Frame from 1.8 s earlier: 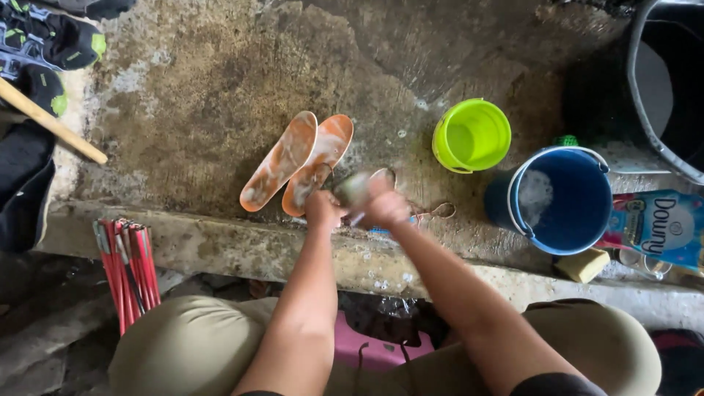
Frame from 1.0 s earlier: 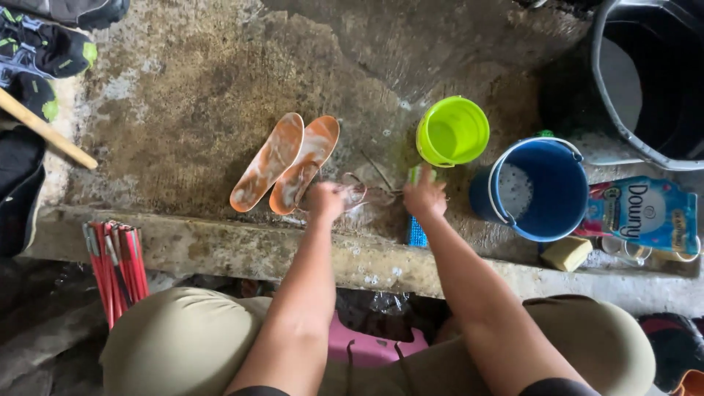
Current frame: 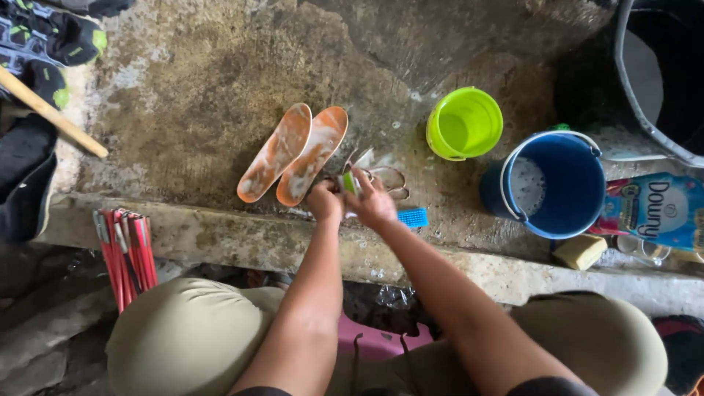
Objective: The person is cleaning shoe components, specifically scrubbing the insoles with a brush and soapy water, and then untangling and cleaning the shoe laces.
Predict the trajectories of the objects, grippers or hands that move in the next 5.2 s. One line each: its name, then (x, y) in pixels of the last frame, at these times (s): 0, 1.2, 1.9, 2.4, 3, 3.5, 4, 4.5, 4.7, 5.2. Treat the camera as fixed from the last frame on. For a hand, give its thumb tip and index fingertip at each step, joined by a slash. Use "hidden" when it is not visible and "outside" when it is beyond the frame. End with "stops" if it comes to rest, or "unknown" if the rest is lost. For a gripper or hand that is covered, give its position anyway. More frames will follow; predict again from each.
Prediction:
reddish shoelaces: (372, 179) (378, 170) (388, 162) (380, 163) (389, 168) (370, 197) (365, 193) (366, 184) (360, 192) (361, 183)
green and white scrub brush: (351, 181) (351, 180) (366, 207) (419, 171) (351, 178) (376, 170) (412, 156) (399, 163) (385, 169) (390, 156)
left hand: (340, 187)/(338, 184) (335, 198)/(337, 199) (373, 160)/(374, 142) (380, 181)/(374, 178) (356, 195)/(356, 191) (344, 203)/(345, 199) (344, 204)/(344, 197) (361, 196)/(348, 171) (357, 201)/(346, 171) (357, 189)/(347, 190)
right hand: (342, 198)/(353, 167) (372, 182)/(374, 179) (356, 202)/(368, 186) (419, 163)/(418, 150) (363, 198)/(357, 159) (365, 190)/(367, 162) (386, 180)/(392, 150) (389, 172)/(402, 153) (374, 186)/(383, 158) (381, 169)/(391, 154)

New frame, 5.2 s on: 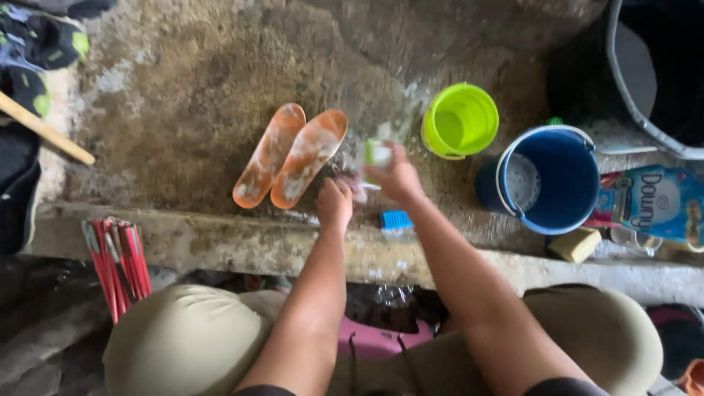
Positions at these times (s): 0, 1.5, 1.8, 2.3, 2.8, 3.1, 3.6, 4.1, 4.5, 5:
orange insole: (269, 155) (269, 155) (269, 155) (269, 155) (269, 155) (263, 152) (296, 140) (365, 124) (363, 126) (355, 140)
orange insole: (309, 157) (309, 157) (309, 157) (309, 157) (309, 157) (296, 159) (334, 154) (407, 132) (401, 133) (385, 149)
reddish shoelaces: (349, 183) (354, 181) (349, 184) (372, 176) (357, 159) (346, 162) (324, 169) (377, 155) (382, 158) (387, 156)
green and white scrub brush: (376, 155) (372, 163) (359, 168) (442, 186) stops
small lime green bucket: (460, 121) (460, 121) (460, 121) (460, 121) (399, 126) (334, 93) (690, 16) (673, 106) (670, 46) (585, 59)
left hand: (345, 189)/(335, 189) (352, 187)/(349, 184) (345, 182)/(349, 179) (362, 188)/(356, 164) (353, 161)/(346, 145) (326, 167)/(274, 148) (329, 160)/(294, 151) (384, 162)/(358, 143) (385, 161)/(362, 139) (378, 183)/(359, 168)
right hand: (368, 169)/(378, 153) (370, 184)/(371, 160) (358, 183)/(365, 163) (462, 147)/(455, 155) (419, 148)/(411, 111) (375, 120)/(346, 80) (688, 75)/outside (651, 128)/(681, 96) (656, 88)/(682, 62) (591, 125)/(598, 104)

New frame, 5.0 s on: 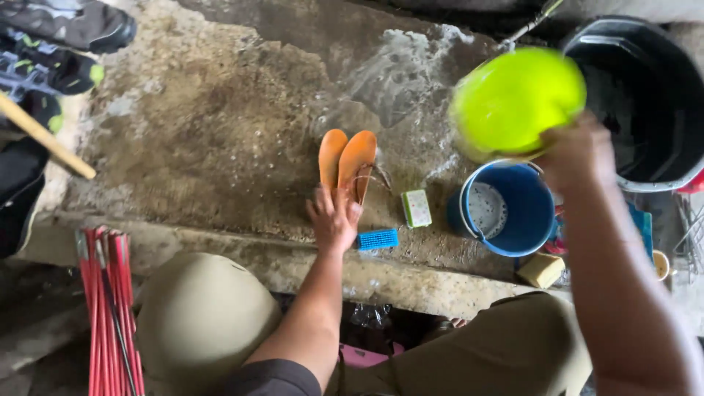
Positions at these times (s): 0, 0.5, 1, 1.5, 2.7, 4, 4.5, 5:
orange insole: (331, 165) (329, 172) (326, 168) (332, 184) hidden (338, 155) (307, 50) (329, 49)
orange insole: (355, 173) (359, 159) (360, 164) (367, 164) (358, 196) (355, 177) (323, 95) (359, 75)
reddish shoelaces: (363, 181) (362, 181) (360, 180) (364, 186) hidden hidden (306, 110) (340, 139)
small lime green bucket: (518, 102) (400, 178) (430, 149) (408, 154) (401, 158) (404, 124) (376, 175) (379, 186)
left hand: (354, 206)/(338, 191) (365, 189)/(355, 185) (353, 186)/(340, 175) (360, 200)/(342, 191) (359, 207)/(354, 205) (364, 185)/(360, 179) (285, 126)/(300, 99) (333, 149)/(331, 101)
right hand: (537, 158)/(543, 141) (430, 183)/(435, 150) (458, 163)/(464, 127) (440, 164)/(440, 128) (425, 169)/(427, 134) (429, 152)/(427, 116) (389, 181)/(418, 161) (362, 113)/(363, 110)

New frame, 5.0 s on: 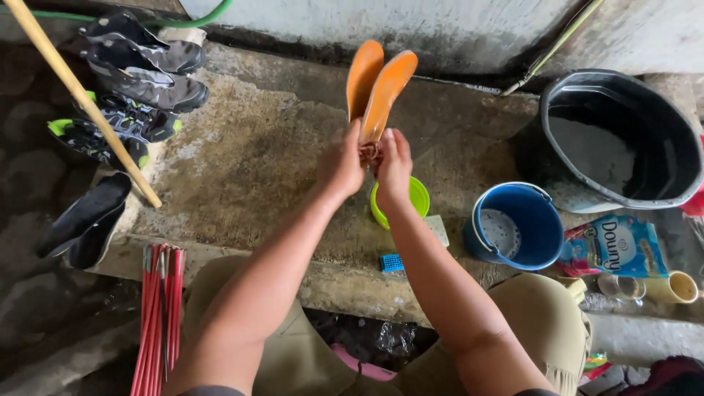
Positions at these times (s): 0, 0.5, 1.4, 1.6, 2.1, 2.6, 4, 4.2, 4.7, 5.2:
orange insole: (362, 86) (319, 96) (292, 101) (325, 99) (236, 87) (249, 93) (375, 134) (392, 151) outside outside
orange insole: (385, 99) (356, 93) (321, 101) (348, 100) (272, 86) (287, 99) (383, 129) (399, 146) outside outside
reddish shoelaces: (370, 153) (358, 168) (360, 183) (361, 187) (354, 178) (348, 184) (375, 167) (386, 164) outside outside
left hand: (364, 160)/(363, 124) (360, 133)/(347, 122) (333, 142)/(326, 135) (340, 145)/(331, 129) (271, 116)/(265, 102) (284, 112)/(286, 105) (318, 128)/(296, 131) (331, 136)/(331, 118) (333, 151)/(325, 141) (351, 196)/(342, 185)
right hand: (387, 130)/(387, 133) (346, 161)/(357, 162) (371, 168)/(364, 170) (361, 161)/(338, 166) (349, 139)/(356, 162) (342, 169)/(351, 175) (365, 171)/(372, 166) (370, 169)/(376, 160) outside outside

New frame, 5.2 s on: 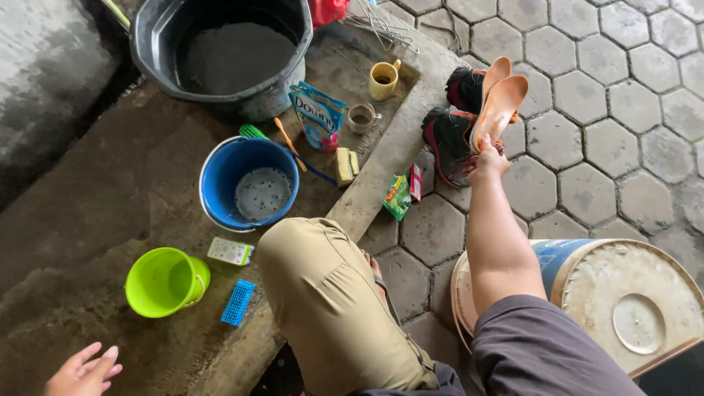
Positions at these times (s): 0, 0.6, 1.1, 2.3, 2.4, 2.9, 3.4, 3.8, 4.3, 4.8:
orange insole: (494, 86) (479, 97) hidden hidden hidden hidden hidden hidden hidden hidden
orange insole: (498, 111) (483, 124) hidden hidden hidden hidden hidden hidden hidden hidden
reddish shoelaces: (484, 157) (376, 157) (73, 356) outside outside outside outside outside outside outside
left hand: (115, 349)/(100, 346) (119, 323)/(107, 308) (57, 348)/(69, 339) outside outside outside (37, 383)/(23, 357) outside/(14, 395) outside outside
right hand: (487, 135)/(492, 143) (377, 128)/(381, 131) (11, 364)/(19, 362) (123, 354)/(127, 348) (129, 349)/(139, 343) (87, 395)/(88, 385) outside (126, 250)/(143, 252) (75, 346)/(60, 353) outside/(61, 384)

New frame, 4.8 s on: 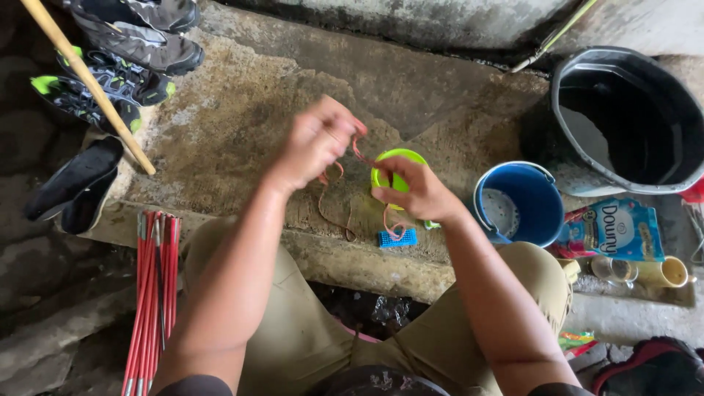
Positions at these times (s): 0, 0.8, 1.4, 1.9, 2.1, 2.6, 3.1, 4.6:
reddish shoelaces: (354, 167) (383, 177) (420, 147) (380, 158) (377, 159) (465, 126) (383, 148) (380, 145)
left hand: (347, 120)/(351, 127) (376, 210)/(383, 142) (391, 147)/(389, 159) (381, 121)/(392, 146) (355, 102)/(363, 133) (417, 215)/(412, 210) (389, 145)/(387, 156) (389, 136)/(386, 151)
right hand: (376, 195)/(381, 172) (424, 154)/(419, 150) (534, 129)/(531, 129) (356, 190)/(378, 124) (369, 174)/(367, 163) (459, 130)/(450, 126) (389, 169)/(391, 167) (384, 188)/(390, 167)

